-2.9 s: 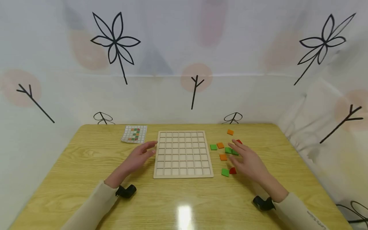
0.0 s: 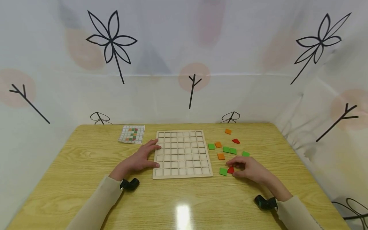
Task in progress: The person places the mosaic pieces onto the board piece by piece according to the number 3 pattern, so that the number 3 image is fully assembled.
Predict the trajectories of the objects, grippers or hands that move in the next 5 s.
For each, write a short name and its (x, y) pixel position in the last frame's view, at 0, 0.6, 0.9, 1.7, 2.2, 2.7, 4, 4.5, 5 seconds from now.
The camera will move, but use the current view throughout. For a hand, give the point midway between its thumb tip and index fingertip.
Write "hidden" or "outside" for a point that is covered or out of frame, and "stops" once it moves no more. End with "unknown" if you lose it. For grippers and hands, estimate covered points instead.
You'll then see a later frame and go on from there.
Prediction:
red mosaic piece: (231, 171) (230, 170) (231, 170) (228, 162) (214, 151) (199, 143) (188, 139) stops
right hand: (235, 170) (235, 170) (235, 171) (231, 164) (217, 153) (202, 144) (191, 141) stops

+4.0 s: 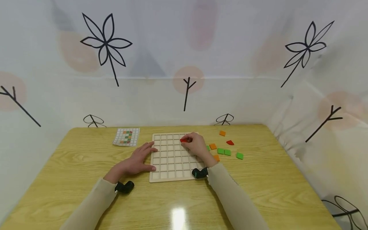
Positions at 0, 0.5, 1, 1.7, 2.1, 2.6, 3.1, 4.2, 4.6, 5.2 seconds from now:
right hand: (187, 142) (187, 142) (188, 142) (188, 143) (188, 143) (188, 142) (188, 143) (200, 138) (216, 143) (244, 152)

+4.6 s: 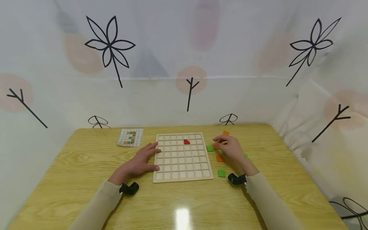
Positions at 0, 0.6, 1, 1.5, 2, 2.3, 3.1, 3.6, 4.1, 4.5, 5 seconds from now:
green square tile: (246, 156) (246, 156) (246, 156) (244, 155) (244, 155) (244, 155) (245, 154) (239, 152) (224, 148) (209, 146) (194, 143)
right hand: (220, 143) (248, 152) (248, 156) (249, 156) (248, 155) (249, 156) (250, 155) (243, 152) (229, 149) (214, 147) (199, 143)

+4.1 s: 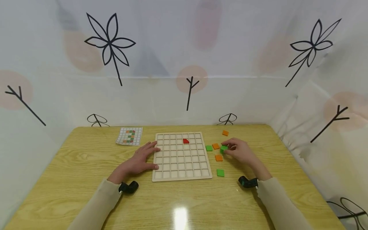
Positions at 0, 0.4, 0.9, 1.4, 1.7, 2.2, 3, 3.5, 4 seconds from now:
green square tile: (224, 148) (209, 145) (194, 142) (185, 142) (181, 141) stops
right hand: (228, 149) (214, 146) (198, 143) (189, 142) (186, 142) stops

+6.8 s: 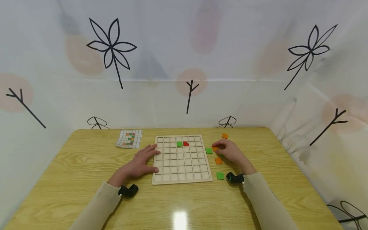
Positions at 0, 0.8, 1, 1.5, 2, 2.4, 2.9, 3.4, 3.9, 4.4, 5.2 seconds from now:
orange square tile: (216, 149) (216, 147) (216, 147) (214, 145) (199, 147) (187, 147) (178, 146) (175, 145) stops
right hand: (219, 149) (219, 148) (220, 147) (217, 146) (202, 148) (190, 148) (181, 147) (177, 145) stops

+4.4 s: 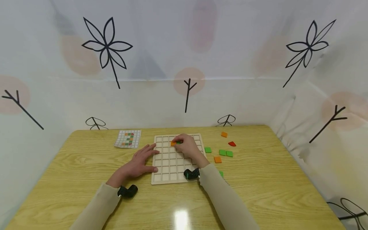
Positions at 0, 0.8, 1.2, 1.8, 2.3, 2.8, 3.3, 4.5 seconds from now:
right hand: (178, 144) (176, 144) (176, 144) (185, 138) (198, 141) (209, 146) (212, 149) (211, 150)

